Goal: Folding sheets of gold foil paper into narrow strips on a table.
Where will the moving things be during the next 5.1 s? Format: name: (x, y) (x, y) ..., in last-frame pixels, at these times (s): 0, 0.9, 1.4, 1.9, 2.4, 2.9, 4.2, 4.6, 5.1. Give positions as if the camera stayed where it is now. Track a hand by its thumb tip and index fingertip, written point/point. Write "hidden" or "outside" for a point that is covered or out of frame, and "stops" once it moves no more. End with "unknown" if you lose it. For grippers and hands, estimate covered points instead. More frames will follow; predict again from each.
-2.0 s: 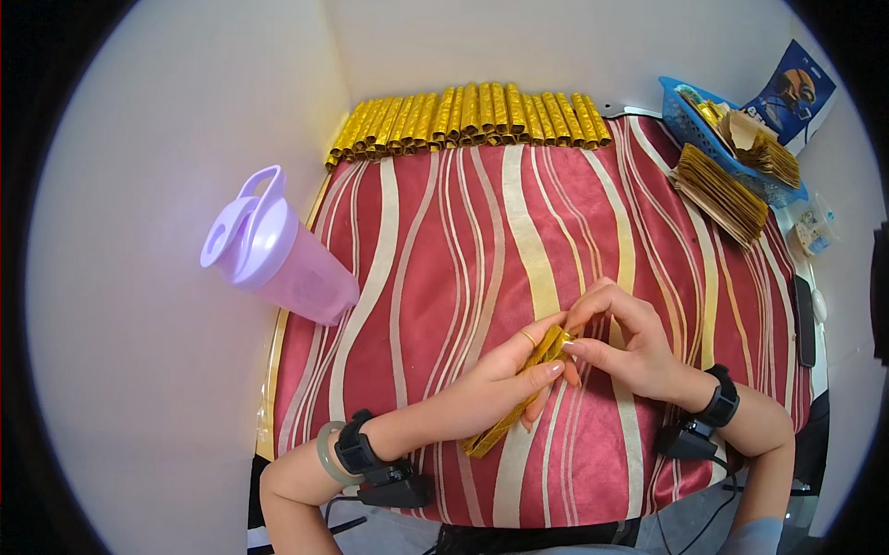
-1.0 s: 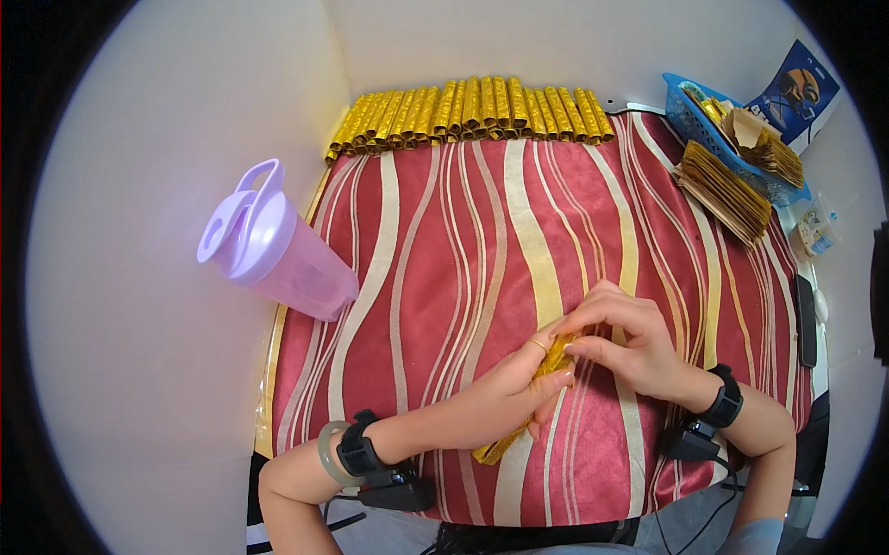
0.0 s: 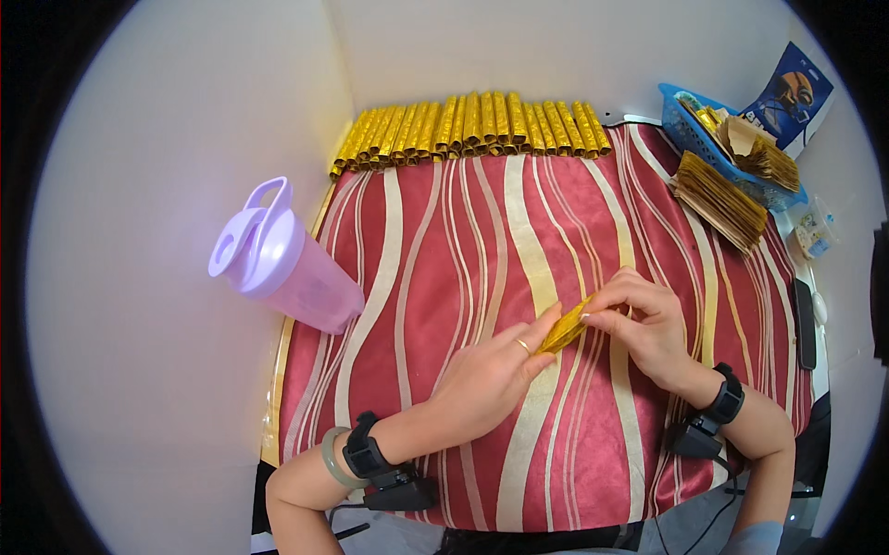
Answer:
folded gold foil paper tube: (553, 340) (542, 291) (552, 279) (543, 282) (547, 131) (533, 119) hidden hidden hidden
left hand: (540, 364)/(555, 307) (504, 312)/(503, 279) (490, 308)/(491, 281) (487, 296)/(490, 275) (486, 290)/(496, 276) (493, 294)/(507, 283) (483, 298)/(497, 295) stops
right hand: (588, 321)/(583, 307) (605, 280)/(599, 265) (609, 280)/(604, 244) (602, 273)/(588, 258) (540, 162)/(556, 137) (524, 142)/(536, 124) (703, 215)/(709, 221) (702, 202)/(724, 208) (719, 213)/(722, 217)

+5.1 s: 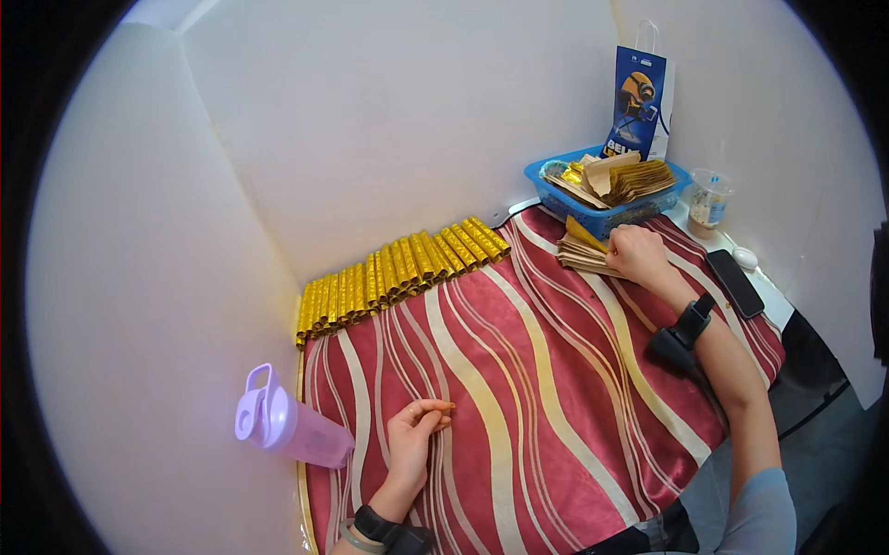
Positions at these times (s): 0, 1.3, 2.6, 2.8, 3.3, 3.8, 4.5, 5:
gold foil paper sheet with tan backing: (592, 237) (468, 383) (482, 405) (480, 399) (483, 394) (475, 396) (483, 417) (486, 411)
left hand: (437, 408)/(448, 404) (473, 428)/(465, 399) (493, 449)/(475, 416) (489, 447)/(472, 426) (468, 428)/(464, 406) (470, 434)/(477, 402) (469, 435)/(467, 406) (485, 442)/(461, 397)
right hand: (613, 249)/(618, 249) (530, 390)/(507, 364) (521, 437)/(500, 371) (523, 423)/(514, 397) (515, 402)/(506, 379) (512, 440)/(487, 373) (517, 438)/(505, 410) (510, 429)/(479, 376)

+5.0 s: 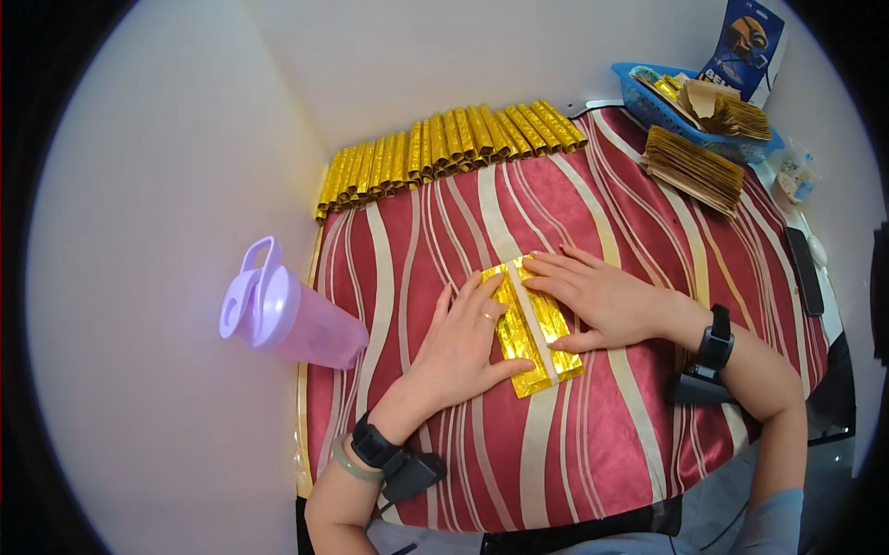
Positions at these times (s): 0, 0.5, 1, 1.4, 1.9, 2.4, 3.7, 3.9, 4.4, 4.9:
gold foil paper sheet with tan backing: (531, 325) (530, 321) (530, 321) (529, 317) (546, 309) (591, 383) (548, 361) (549, 363) (546, 361) (543, 357)
left hand: (521, 362)/(504, 302) (527, 390)/(523, 357) (527, 405)/(534, 377) (523, 394)/(529, 375) (502, 373)/(517, 365) (523, 376)/(534, 350) (533, 408)/(530, 386) (538, 413)/(541, 401) (563, 434)/(547, 397) (553, 422)/(540, 393)
right hand: (554, 353)/(529, 281) (568, 373)/(550, 328) (581, 397)/(569, 354) (574, 384)/(569, 356) (588, 381)/(569, 360) (566, 366)/(548, 351) (599, 375)/(569, 353) (602, 377)/(573, 364) (612, 412)/(568, 368) (597, 398)/(578, 366)

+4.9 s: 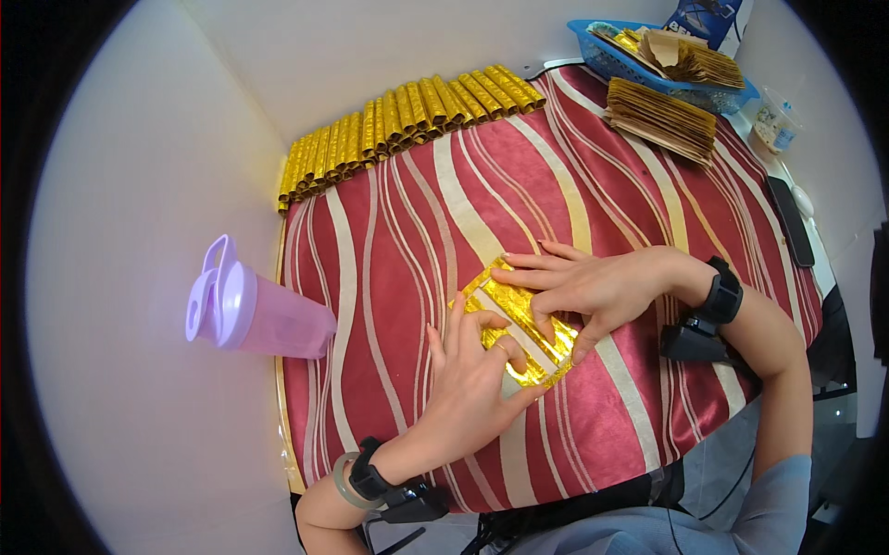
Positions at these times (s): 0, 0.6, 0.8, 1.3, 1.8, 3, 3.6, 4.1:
gold foil paper sheet with tan backing: (515, 326) (520, 329) (523, 329) (506, 319) (512, 285) (492, 277) (477, 328) (500, 283)
left hand: (534, 393)/(516, 364) (530, 392)/(499, 306) (530, 389)/(497, 281) (523, 383)/(478, 294) (449, 307)/(461, 285) (449, 320)/(438, 297) (458, 327)/(449, 291) (476, 330)/(477, 310)
right hand: (577, 365)/(554, 332) (580, 358)/(509, 271) (577, 353)/(510, 269) (585, 320)/(575, 302) (565, 251)/(565, 243) (554, 267)/(541, 241) (547, 368)/(534, 358) (554, 278)/(531, 254)

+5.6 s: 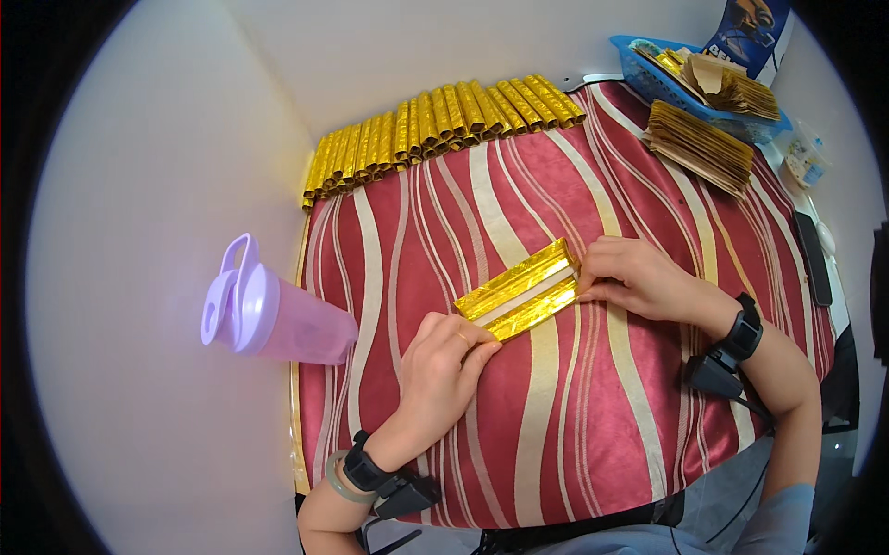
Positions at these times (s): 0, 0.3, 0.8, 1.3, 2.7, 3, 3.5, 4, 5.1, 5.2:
left hand: (492, 348)/(486, 340) (486, 342)/(476, 335) (482, 341)/(473, 336) (485, 359)/(528, 322) (482, 349)/(477, 342) (483, 347)/(475, 340) (479, 329)/(468, 327) (464, 299)/(459, 294) stops
right hand: (586, 306)/(591, 290) (574, 300)/(584, 282) (583, 297)/(593, 276) (598, 322)/(560, 301) (587, 295)/(588, 282) (583, 292)/(581, 273) (584, 275)/(579, 259) (568, 249)/(571, 243) (584, 261)/(573, 251) (588, 262)/(580, 252)

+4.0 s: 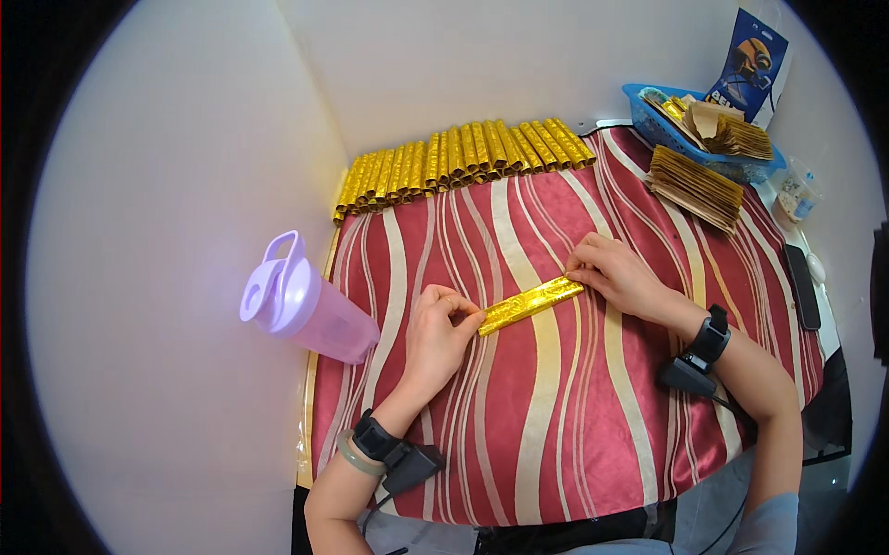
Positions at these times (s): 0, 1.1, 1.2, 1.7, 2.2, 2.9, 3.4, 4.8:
left hand: (476, 316)/(471, 312) (474, 323)/(478, 311) (472, 317)/(476, 306) (484, 347)/(486, 341) (493, 334)/(513, 312) (492, 336)/(523, 324) (493, 337)/(523, 326) (455, 351)/(500, 342)
right hand: (572, 276)/(575, 271) (585, 286)/(577, 277) (589, 287)/(582, 278) (596, 306)/(586, 298) (593, 308)/(564, 298) (584, 318)/(555, 306) (586, 325)/(552, 302) (524, 408)/(509, 312)

